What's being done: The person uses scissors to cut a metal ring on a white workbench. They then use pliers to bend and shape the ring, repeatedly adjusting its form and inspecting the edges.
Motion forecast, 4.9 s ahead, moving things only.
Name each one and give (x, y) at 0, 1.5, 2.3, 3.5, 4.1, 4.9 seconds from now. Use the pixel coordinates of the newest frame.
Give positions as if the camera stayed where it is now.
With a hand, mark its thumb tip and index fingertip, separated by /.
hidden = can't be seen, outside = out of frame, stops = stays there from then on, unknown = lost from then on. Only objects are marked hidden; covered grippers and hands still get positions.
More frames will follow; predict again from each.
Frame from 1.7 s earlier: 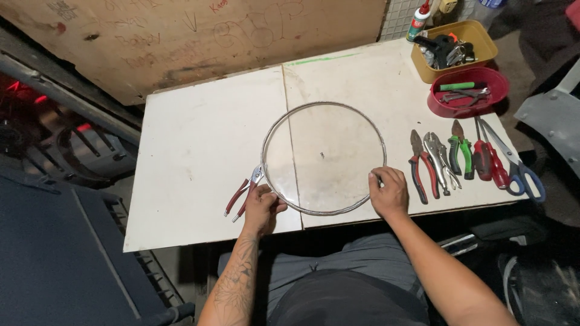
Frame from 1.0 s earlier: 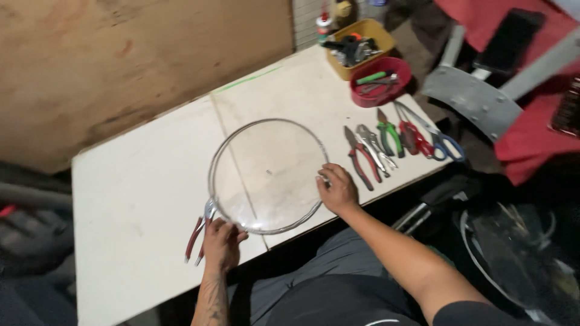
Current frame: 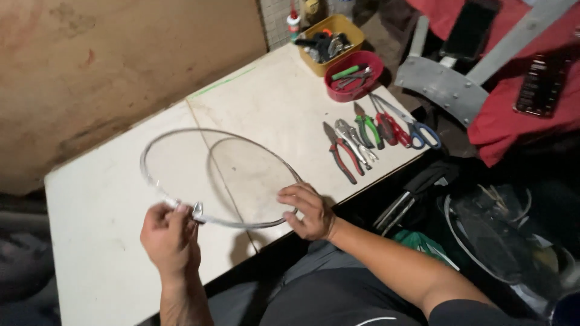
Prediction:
round clear disc with metal rim: (223, 177) (248, 161) (265, 137) (246, 150) (248, 154) (256, 161)
left hand: (184, 206)/(176, 211) (264, 216)/(257, 200) (199, 249)/(188, 240) (145, 256)/(158, 243) (146, 262)/(158, 247) (149, 248)/(167, 236)
right hand: (286, 214)/(279, 201) (309, 183)/(305, 167) (333, 112)/(332, 103) (363, 125)/(345, 119) (361, 125)/(343, 120) (357, 126)/(340, 122)

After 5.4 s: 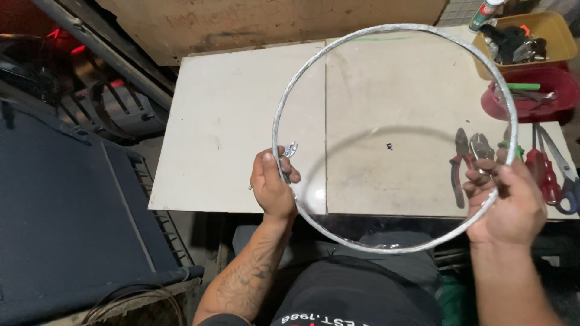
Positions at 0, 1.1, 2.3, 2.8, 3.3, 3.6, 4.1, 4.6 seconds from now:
round clear disc with metal rim: (394, 138) (404, 93) (505, 145) (405, 93) (379, 161) (376, 136) (422, 147) (428, 159)
left hand: (266, 155)/(283, 154) (285, 149)/(286, 135) outside/(426, 265) (316, 178)/(306, 144) (274, 141)/(305, 136) (288, 156)/(297, 142) (276, 165)/(291, 146) (273, 166)/(291, 146)
right hand: (503, 172)/(499, 160) (514, 159)/(507, 139) (468, 161)/(436, 145) (458, 155)/(459, 143) (430, 210)/(423, 197) (411, 223)/(413, 203) (538, 213)/(506, 174) (563, 262)/(523, 208)

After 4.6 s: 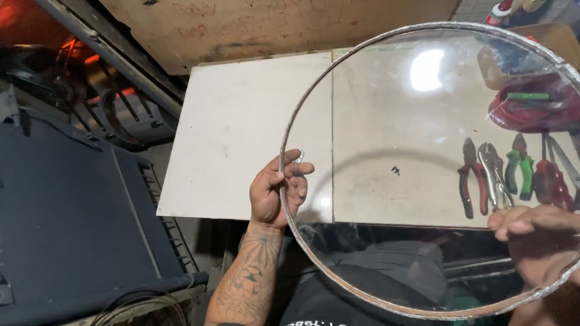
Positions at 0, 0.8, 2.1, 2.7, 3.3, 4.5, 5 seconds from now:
round clear disc with metal rim: (440, 169) (436, 193) (420, 208) (421, 208) (423, 208) (421, 162) (425, 116)
left hand: (283, 174)/(300, 155) (279, 174)/(302, 156) (265, 178)/(295, 158) (264, 180)/(294, 159) (264, 182)/(294, 160) (302, 189)/(310, 164) (338, 191)/(336, 181)
right hand: outside/(539, 220) (569, 278)/(538, 215) outside/(530, 216) outside/(535, 215) outside/(536, 214) (573, 191)/(529, 181) (470, 200)/(479, 171)

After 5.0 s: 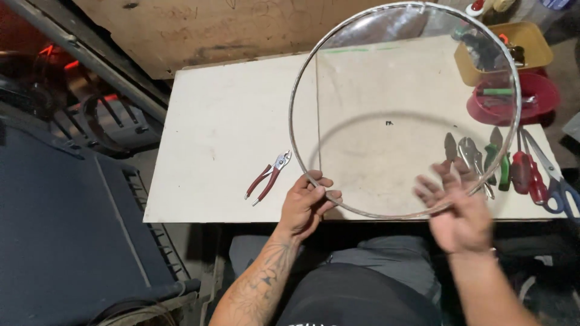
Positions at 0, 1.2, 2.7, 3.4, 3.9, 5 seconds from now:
round clear disc with metal rim: (405, 110) (420, 139) (403, 151) (399, 155) (398, 155) (415, 134)
slip-joint pliers with dark red handles: (270, 176) (289, 170) (298, 180) (299, 181) (299, 180) (282, 169)
left hand: (324, 188)/(323, 178) (295, 188)/(288, 198) (286, 200)/(287, 195) (287, 211)/(287, 200) (287, 213)/(286, 200) (284, 202)/(293, 184)
right hand: (450, 190)/(457, 162) (473, 167)/(481, 159) (455, 192)/(456, 184) (450, 195)/(452, 187) (449, 194)/(451, 187) (498, 164)/(492, 157)

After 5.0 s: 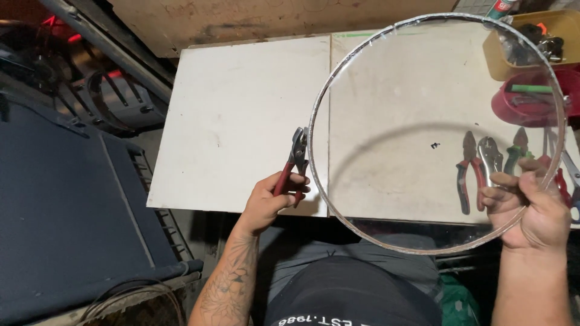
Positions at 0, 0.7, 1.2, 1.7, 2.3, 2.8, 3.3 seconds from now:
round clear disc with metal rim: (436, 133) (427, 152) (443, 162) (432, 164) (416, 168) (383, 186) (366, 158)
slip-joint pliers with dark red handles: (293, 167) (305, 189) (311, 201) (305, 182) (275, 164) stops
left hand: (293, 200)/(302, 181) (298, 224)/(311, 209) (294, 231)/(312, 220) (295, 212)/(308, 198) (282, 182)/(274, 175) (303, 162)/(304, 179) (296, 161)/(300, 177)
right hand: (526, 173)/(520, 164) (517, 174)/(510, 157) (531, 177)/(515, 167) (523, 174)/(510, 155) (486, 179)/(472, 165) (465, 175)/(445, 169) (468, 178)/(436, 166)

